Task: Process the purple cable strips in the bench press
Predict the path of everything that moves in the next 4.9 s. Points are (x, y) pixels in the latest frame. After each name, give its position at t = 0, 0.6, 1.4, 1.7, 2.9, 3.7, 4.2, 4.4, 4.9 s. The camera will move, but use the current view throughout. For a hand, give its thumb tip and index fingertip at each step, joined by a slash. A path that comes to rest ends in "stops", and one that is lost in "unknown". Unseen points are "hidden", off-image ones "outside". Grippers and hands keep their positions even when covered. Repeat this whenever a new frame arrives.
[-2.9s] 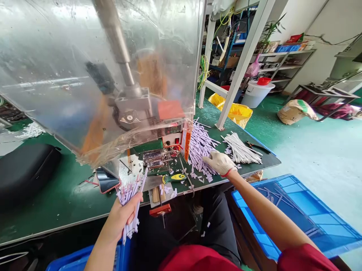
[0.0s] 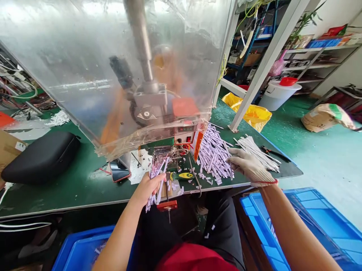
bundle of purple cable strips: (155, 183) (133, 210) (146, 194) (147, 197) (130, 209) (132, 208) (150, 193) (156, 201) (158, 177)
purple cable strip: (162, 179) (146, 195) hidden hidden hidden hidden hidden hidden hidden
purple cable strip: hidden (171, 178) (171, 173) (171, 173) (141, 190) (148, 188) hidden hidden hidden
left hand: (165, 173)/(164, 181) (145, 196)/(145, 206) (159, 197)/(151, 208) (156, 197)/(152, 203) (142, 194)/(139, 205) (146, 196)/(145, 204) (161, 198)/(156, 205) (160, 208)/(155, 214) (165, 175)/(162, 185)
right hand: (226, 159)/(224, 157) (169, 169)/(172, 175) (170, 182)/(171, 185) (202, 170)/(200, 175) unknown

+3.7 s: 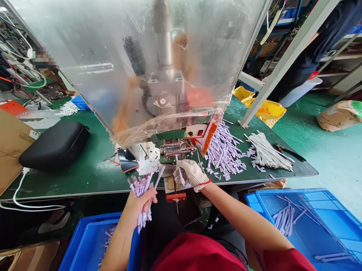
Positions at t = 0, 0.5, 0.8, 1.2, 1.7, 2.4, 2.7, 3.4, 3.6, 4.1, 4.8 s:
bundle of purple cable strips: (143, 197) (160, 185) (166, 193) (167, 169) (156, 176) (139, 200) (145, 193) (150, 180) (169, 175) (151, 183) (140, 198)
purple cable strip: (180, 171) (180, 169) (180, 169) (180, 169) (166, 176) (149, 188) (162, 180) hidden hidden hidden hidden
purple cable strip: hidden hidden hidden hidden (210, 174) (179, 171) (179, 174) (180, 169) (180, 169) (163, 173) (152, 184)
purple cable strip: hidden hidden hidden hidden hidden hidden hidden hidden hidden (198, 177) (179, 172)
left hand: (156, 187)/(155, 194) (171, 190)/(166, 196) (170, 199)/(164, 205) (174, 168)/(170, 177) (169, 168)/(168, 176) (149, 187)/(150, 197) (159, 186)/(157, 193) (164, 177)/(158, 182) (180, 172)/(177, 174) (164, 177)/(161, 184) (152, 186)/(151, 199)
right hand: (176, 161)/(178, 168) (184, 185)/(185, 191) (204, 189)/(208, 196) (224, 152)/(227, 157) (210, 161)/(211, 170) (176, 159)/(180, 164) (177, 159)/(182, 165) (224, 156)/(223, 157) (222, 155)/(224, 156) (195, 166)/(193, 172) (176, 158)/(178, 165)

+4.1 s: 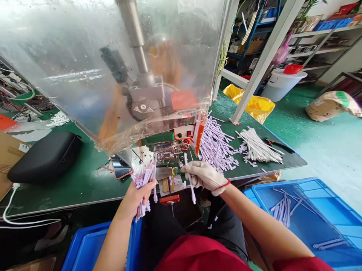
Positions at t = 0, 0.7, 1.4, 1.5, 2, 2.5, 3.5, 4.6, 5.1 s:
bundle of purple cable strips: (143, 188) (133, 204) (152, 190) (156, 194) (156, 177) (154, 178) (134, 202) (156, 180) (162, 171)
purple cable strip: (154, 177) (145, 188) hidden hidden hidden hidden hidden hidden hidden
purple cable strip: (189, 178) (173, 174) (173, 171) (173, 171) (173, 171) (163, 172) (146, 190) hidden hidden
left hand: (156, 181)/(153, 188) (145, 191)/(145, 204) (166, 192)/(159, 201) (168, 196)/(163, 203) (163, 177)/(160, 180) (165, 170)/(162, 178) (147, 190)/(148, 201) (167, 177)/(165, 176) (169, 168)/(167, 176)
right hand: (185, 167)/(185, 173) (169, 161)/(171, 167) (177, 182)/(182, 189) (181, 190)/(185, 196) (221, 145)/(225, 149) (217, 159)/(219, 157) (170, 161)/(174, 168) (222, 147)/(225, 154) (223, 145)/(225, 149)

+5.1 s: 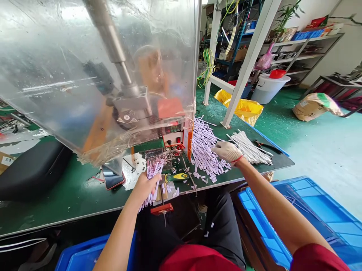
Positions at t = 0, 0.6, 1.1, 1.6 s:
bundle of purple cable strips: (153, 179) (118, 216) stops
purple cable strip: (159, 178) (132, 199) stops
purple cable strip: hidden (164, 184) (156, 182) (156, 182)
left hand: (160, 175)/(158, 184) (130, 201)/(132, 211) stops
right hand: (214, 149)/(216, 153) (160, 174)/(164, 186) (153, 175)/(156, 186) (153, 174)/(154, 185)

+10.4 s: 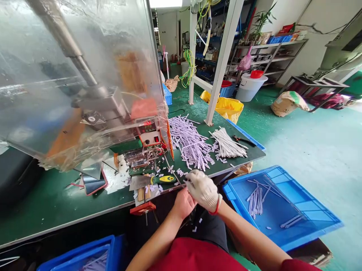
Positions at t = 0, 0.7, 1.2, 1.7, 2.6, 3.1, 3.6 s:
purple cable strip: hidden (192, 145) (143, 181) (143, 179) (144, 181) (138, 181) (118, 209)
purple cable strip: hidden hidden hidden hidden hidden (181, 160) (144, 181)
left hand: (189, 185)/(194, 184) (164, 217)/(165, 212) (130, 238)/(135, 231) (123, 220)/(128, 219) (142, 173)/(142, 180) (140, 171)/(141, 178) (117, 196)/(120, 205)
right hand: (188, 182)/(186, 179) (187, 142)/(187, 143) (138, 171)/(145, 176) (139, 170)/(144, 175) (186, 144)/(190, 145) (178, 146)/(180, 151) (139, 171)/(145, 177)

